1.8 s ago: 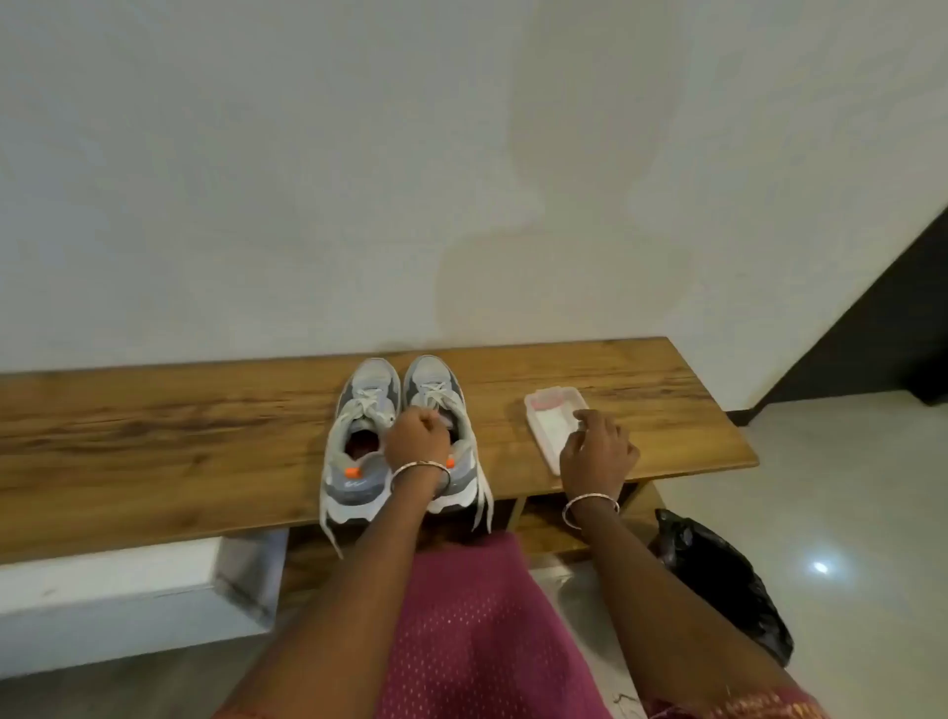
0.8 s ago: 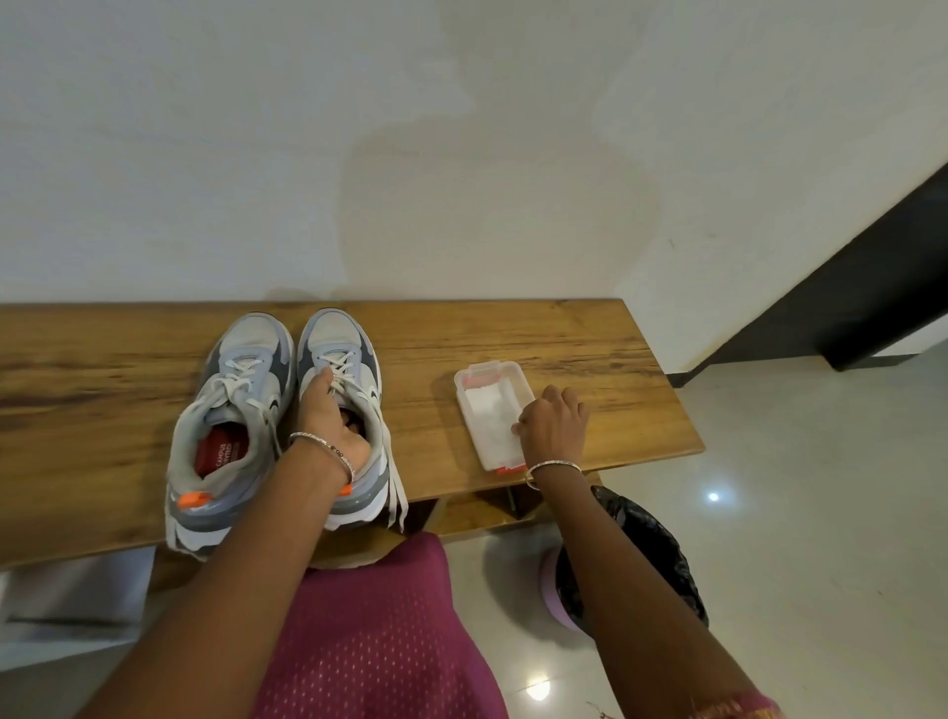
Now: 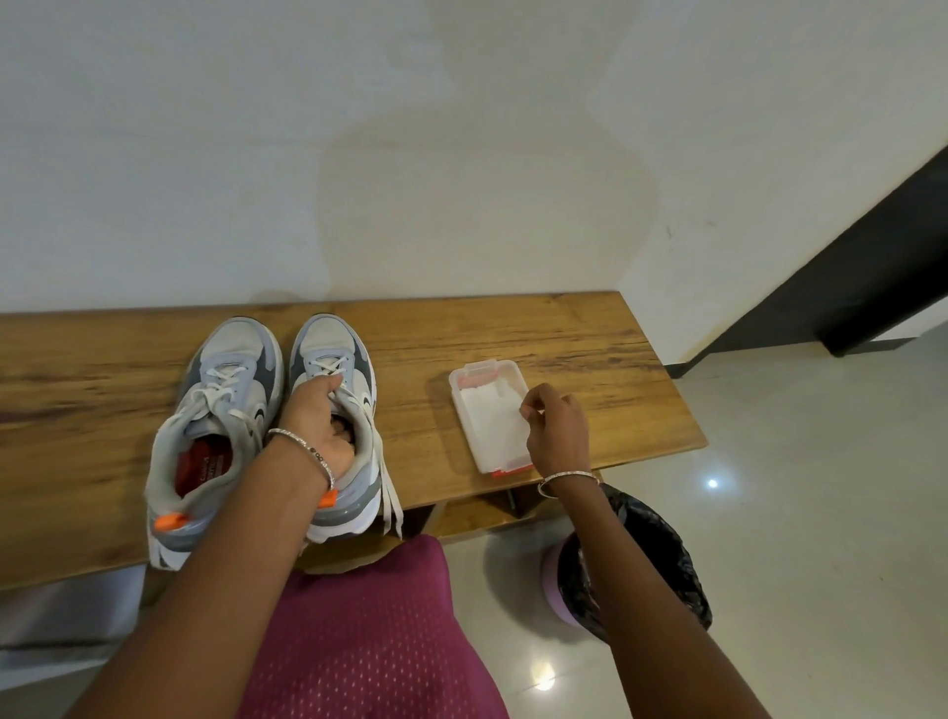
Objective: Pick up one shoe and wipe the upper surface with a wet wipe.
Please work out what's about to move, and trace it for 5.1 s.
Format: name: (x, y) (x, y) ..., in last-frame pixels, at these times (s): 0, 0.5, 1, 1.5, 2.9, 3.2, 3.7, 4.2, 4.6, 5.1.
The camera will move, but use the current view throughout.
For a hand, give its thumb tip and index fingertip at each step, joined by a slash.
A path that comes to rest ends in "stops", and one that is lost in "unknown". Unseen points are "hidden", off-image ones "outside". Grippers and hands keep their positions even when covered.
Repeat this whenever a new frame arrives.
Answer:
grey and white sneaker: (339, 418) (341, 418) (336, 414) (347, 488) outside outside outside outside outside outside
white wet wipe: (496, 424) (514, 415) (514, 490) (526, 579) hidden hidden hidden hidden hidden hidden
left hand: (348, 373)/(357, 385) (335, 366)/(358, 383) (315, 364)/(351, 381) (286, 437)/(352, 426) outside outside outside outside unknown
right hand: (532, 412)/(524, 409) (558, 394)/(556, 375) (509, 450)/(493, 432) (514, 528)/(509, 480) outside unknown

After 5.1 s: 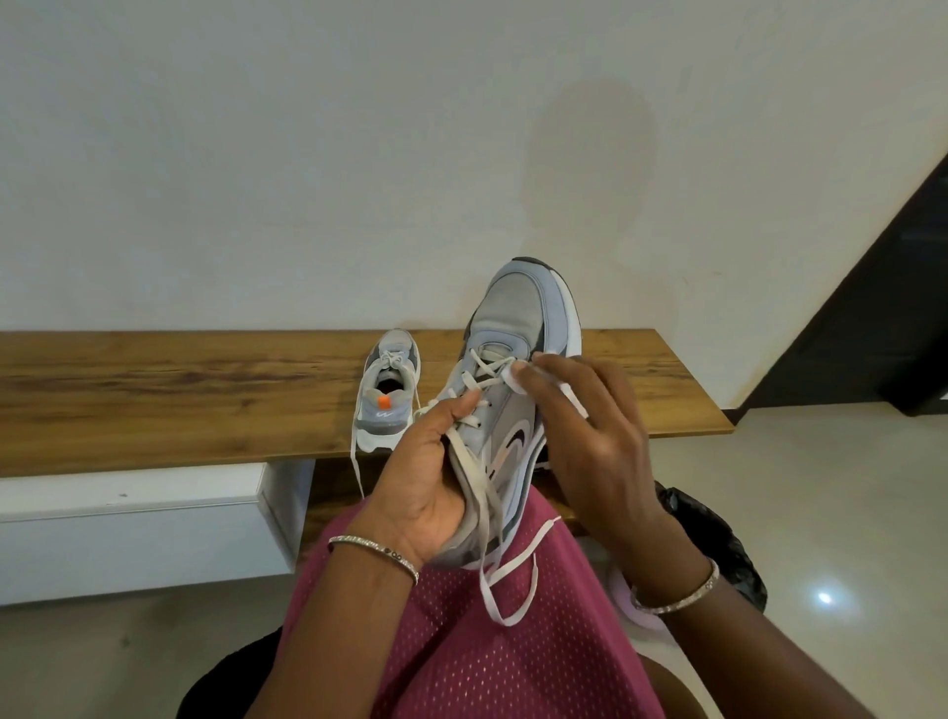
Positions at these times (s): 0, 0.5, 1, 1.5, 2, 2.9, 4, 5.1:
white wet wipe: (515, 377) (515, 373) (526, 360) (542, 362) (537, 372) (483, 467) (481, 468) (530, 445)
left hand: (482, 397)/(521, 398) (476, 386)/(525, 392) (478, 389)/(520, 395) (473, 381)/(522, 388) (464, 380)/(510, 384) (447, 376)/(507, 388) (433, 381)/(493, 392) (434, 381)/(483, 388)
right hand: (535, 399)/(528, 371) (545, 384)/(535, 360) (541, 381)/(536, 357) (555, 380)/(560, 355) (555, 385)/(553, 363) (498, 483)/(492, 458) (510, 473)/(504, 446) (550, 463)/(542, 441)

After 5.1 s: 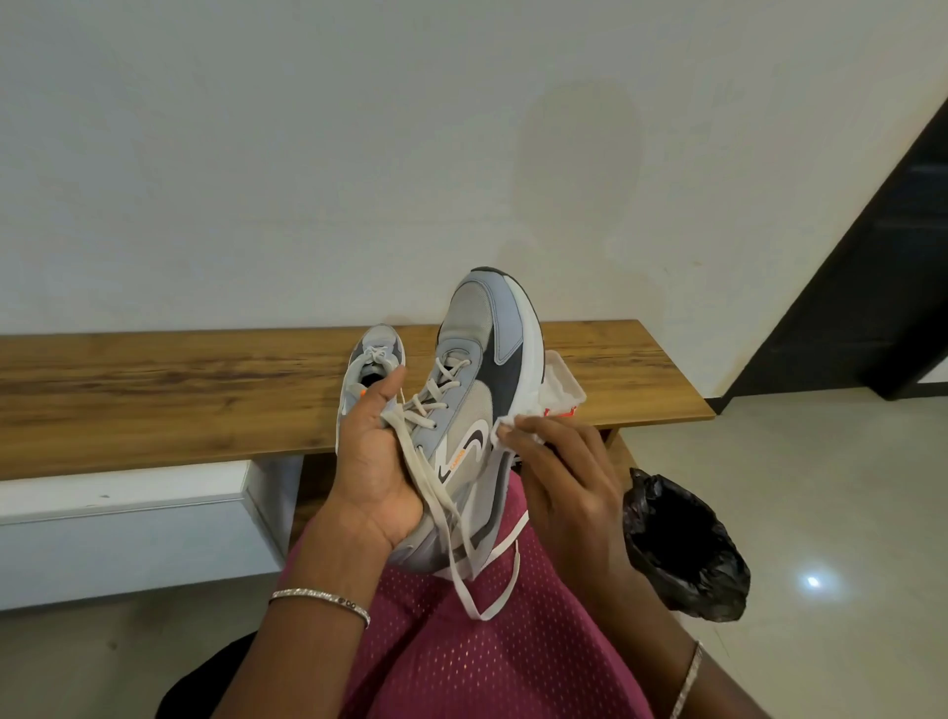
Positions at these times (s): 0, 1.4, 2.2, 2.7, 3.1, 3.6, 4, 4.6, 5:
white wet wipe: (505, 430) (523, 364) (485, 422) (514, 387) (550, 346) (542, 373) (527, 416) (541, 408) (573, 343)
left hand: (408, 369)/(458, 375) (440, 372)/(477, 377) (437, 372)/(482, 391) (428, 383)/(465, 387) (433, 386)/(469, 394) (432, 382)/(475, 392) (421, 375)/(468, 390) (400, 364)/(464, 380) (431, 383)/(491, 405)
right hand: (525, 446)/(517, 425) (541, 374)/(542, 353) (502, 438)/(500, 411) (528, 410)/(527, 390) (572, 365)/(566, 343) (562, 382)/(556, 365) (538, 435)/(539, 412) (550, 422)/(549, 403) (589, 357)/(587, 338)

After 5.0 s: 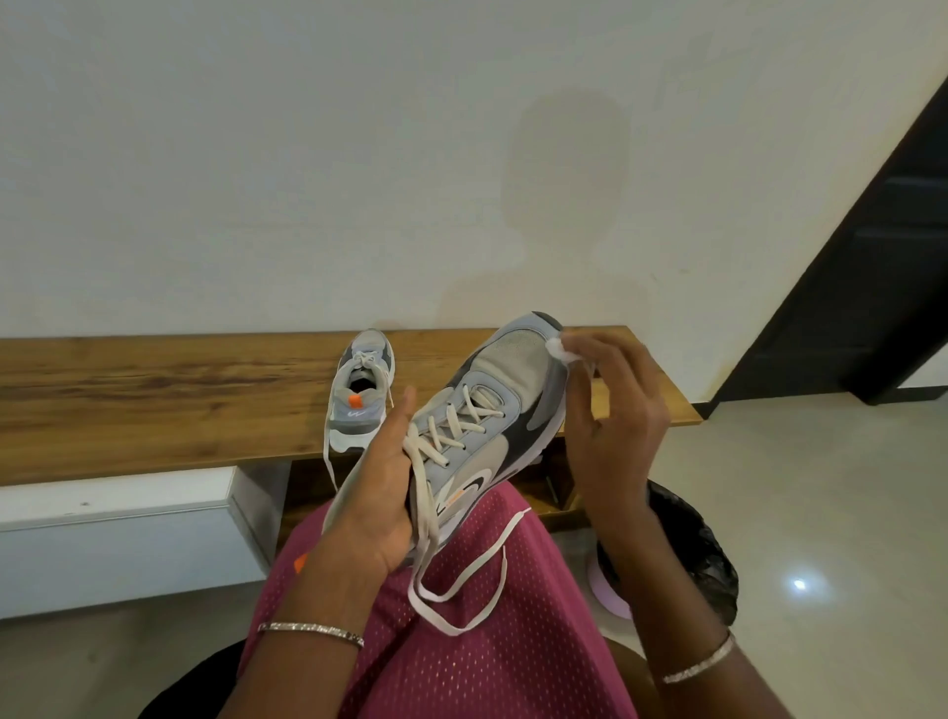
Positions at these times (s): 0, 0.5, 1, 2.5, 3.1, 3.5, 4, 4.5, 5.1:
grey and white sneaker: (459, 433) (458, 436) (461, 434) (449, 414) (443, 413) (439, 410) (438, 413) (436, 422) (429, 425)
white wet wipe: (560, 348) (567, 348) (557, 371) (543, 357) (520, 370) (558, 352) (587, 342) (501, 353) (485, 379)
left hand: (418, 389)/(478, 410) (463, 415)/(489, 425) (471, 423)/(494, 423) (462, 431)/(477, 427) (466, 426)/(474, 410) (463, 424)/(466, 407) (472, 431)/(473, 405) (486, 440)/(488, 404) (495, 428)/(490, 392)
right hand: (575, 362)/(574, 344) (581, 369)/(580, 350) (580, 390)/(576, 367) (550, 388)/(544, 360) (544, 384)/(532, 365) (581, 369)/(574, 345) (604, 361)/(604, 337) (541, 364)/(520, 345) (513, 391)/(502, 369)

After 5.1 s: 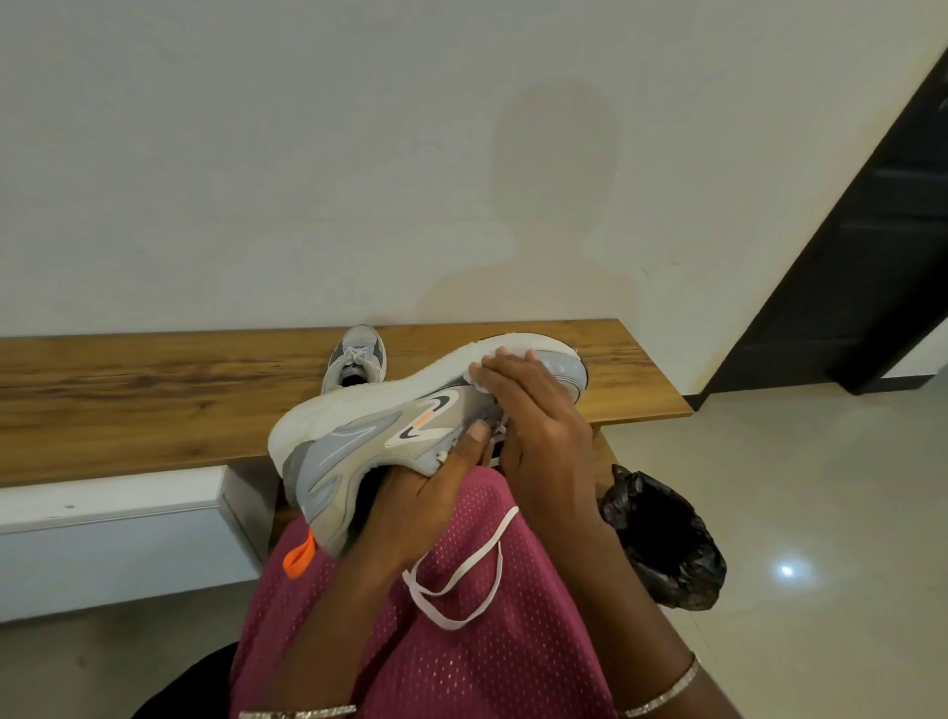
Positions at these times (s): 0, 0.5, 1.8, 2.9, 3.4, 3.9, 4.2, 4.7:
grey and white sneaker: (422, 421) (432, 415) (411, 431) (413, 437) (415, 445) stops
white wet wipe: (478, 374) (462, 402) (520, 362) (527, 370) (476, 385) (444, 416) (509, 395) (469, 400)
left hand: (489, 424)/(484, 388) (439, 413)/(485, 402) (427, 435)/(457, 460) (442, 443)/(458, 466) (458, 445)/(472, 513) (461, 447)/(466, 519) (451, 447)/(462, 522) (443, 440)/(464, 505)
right hand: (507, 386)/(495, 364) (487, 412)/(471, 391) (540, 380)/(529, 359) (560, 400)/(536, 364) (512, 401)/(487, 386) (476, 414)/(441, 405) (547, 409)/(512, 399) (505, 417)/(475, 408)

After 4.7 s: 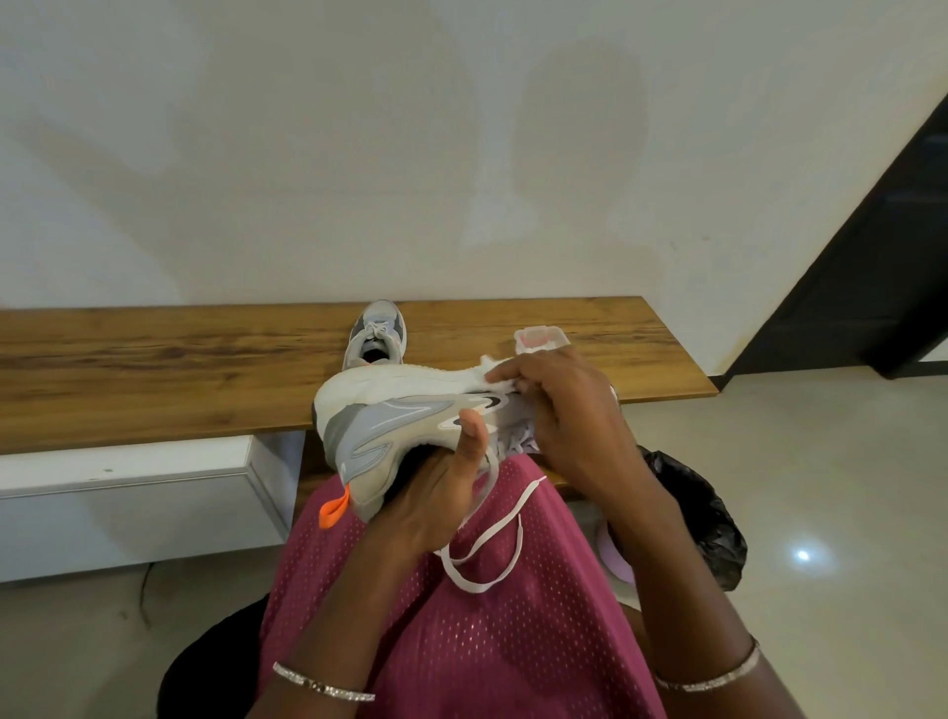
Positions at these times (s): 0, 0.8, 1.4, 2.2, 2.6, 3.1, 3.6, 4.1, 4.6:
grey and white sneaker: (441, 414) (445, 407) (444, 405) (455, 375) (441, 339) (450, 325) stops
white wet wipe: (493, 372) (472, 403) (473, 404) (488, 370) (503, 327) (468, 323) (472, 316) (454, 319) (445, 322)
left hand: (472, 407)/(489, 475) (448, 392)/(535, 414) (442, 388)/(519, 395) (437, 355)/(503, 365) (424, 316)/(480, 347) (436, 292)/(488, 330) (425, 287)/(487, 331) (410, 286)/(485, 326) (404, 297)/(480, 328)
right hand: (530, 390)/(500, 380) (497, 416)/(477, 399) (497, 419)/(480, 402) (517, 384)/(503, 360) (529, 356)/(519, 319) (492, 333)/(485, 313) (488, 332)/(481, 313) (477, 333)/(473, 311) (453, 335)/(444, 326)

